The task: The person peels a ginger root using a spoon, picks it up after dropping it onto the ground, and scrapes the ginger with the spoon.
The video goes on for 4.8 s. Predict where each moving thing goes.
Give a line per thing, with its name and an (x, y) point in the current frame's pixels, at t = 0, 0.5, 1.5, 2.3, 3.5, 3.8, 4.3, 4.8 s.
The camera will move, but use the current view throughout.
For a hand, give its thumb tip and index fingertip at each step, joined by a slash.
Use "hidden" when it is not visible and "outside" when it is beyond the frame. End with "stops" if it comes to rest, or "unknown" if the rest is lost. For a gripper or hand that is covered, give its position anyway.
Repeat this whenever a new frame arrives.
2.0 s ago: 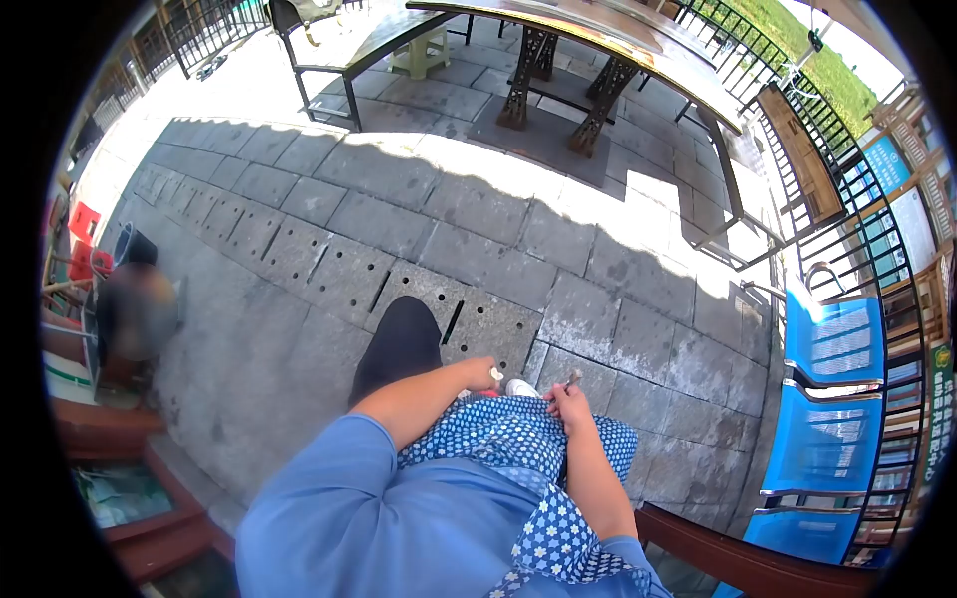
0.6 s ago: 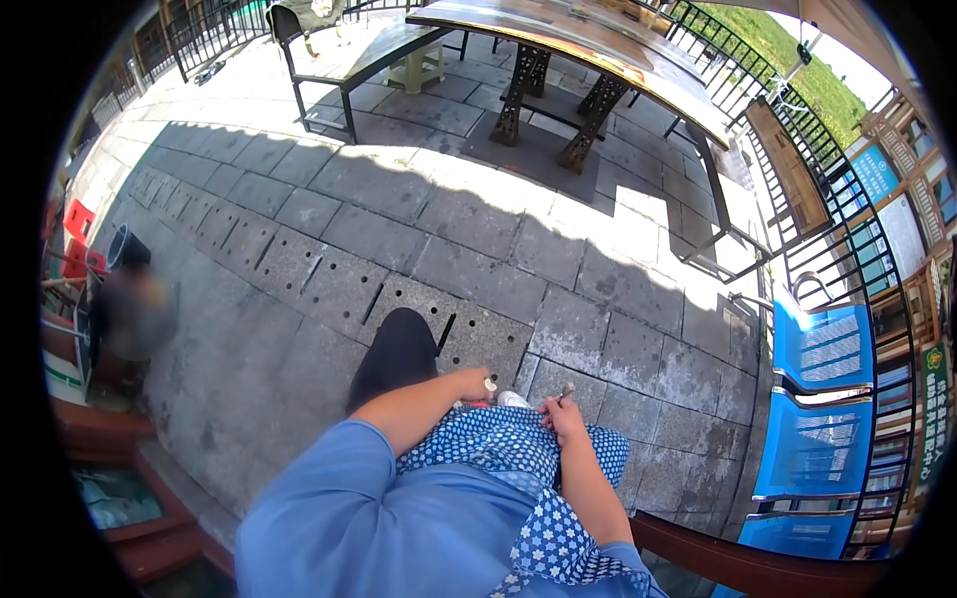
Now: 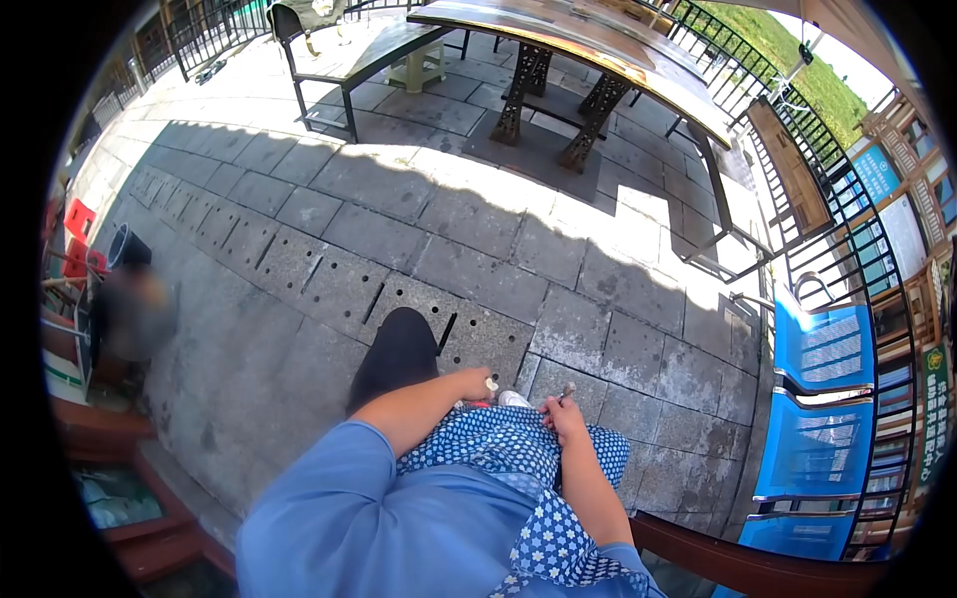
ginger root: (490, 384) (502, 349) (500, 360) (515, 355) (511, 355) (511, 361) (510, 363) (497, 378)
left hand: (493, 398)/(487, 381) (497, 339)/(504, 340) (506, 369)/(504, 360) (504, 370)/(513, 355) (505, 357)/(511, 348) (506, 359)/(514, 351) (508, 362)/(513, 359) (498, 394)/(498, 378)

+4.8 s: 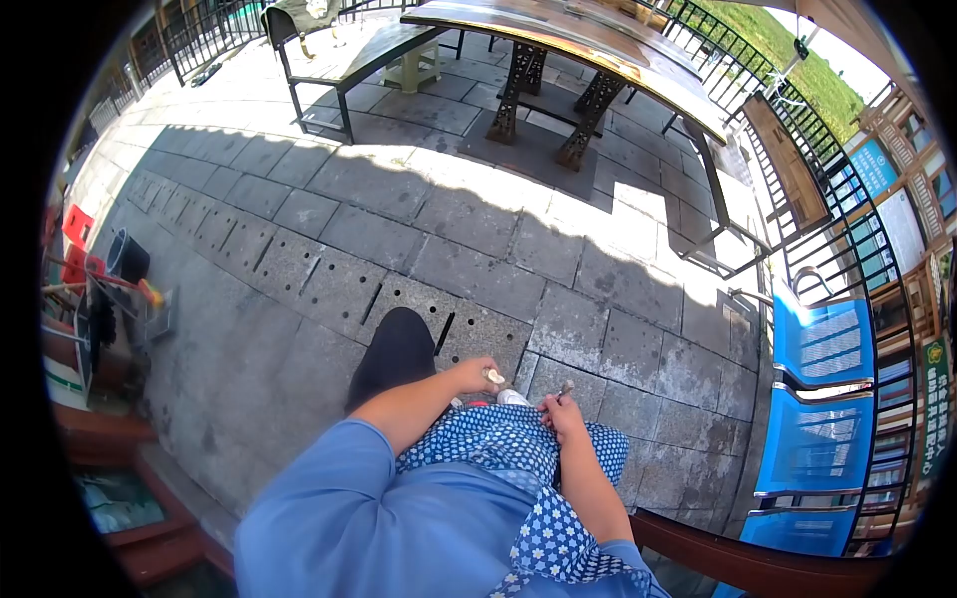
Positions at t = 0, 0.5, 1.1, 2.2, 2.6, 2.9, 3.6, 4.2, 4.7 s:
ginger root: (495, 377) (500, 381) (504, 365) (493, 391) (491, 388) (494, 390) (499, 396) (503, 399) (507, 396)
metal spoon: (562, 393) (561, 392) (561, 392) (560, 393) (561, 392) (567, 390) (548, 394) (539, 392) (548, 388)
left hand: (496, 392)/(496, 376) (498, 391)/(496, 377) (502, 370)/(499, 361) (486, 406)/(489, 390) (483, 405)/(487, 385) (485, 404)/(490, 386) (495, 408)/(500, 396) (501, 409)/(509, 395) (500, 405)/(509, 390)
right hand: (548, 396)/(545, 401) (547, 396)/(545, 401) (548, 396)/(545, 401) (548, 396)/(545, 402) (548, 396)/(543, 402) (567, 383)/(555, 391) (541, 391)/(534, 393) (532, 390)/(525, 394) (541, 384)/(533, 388)

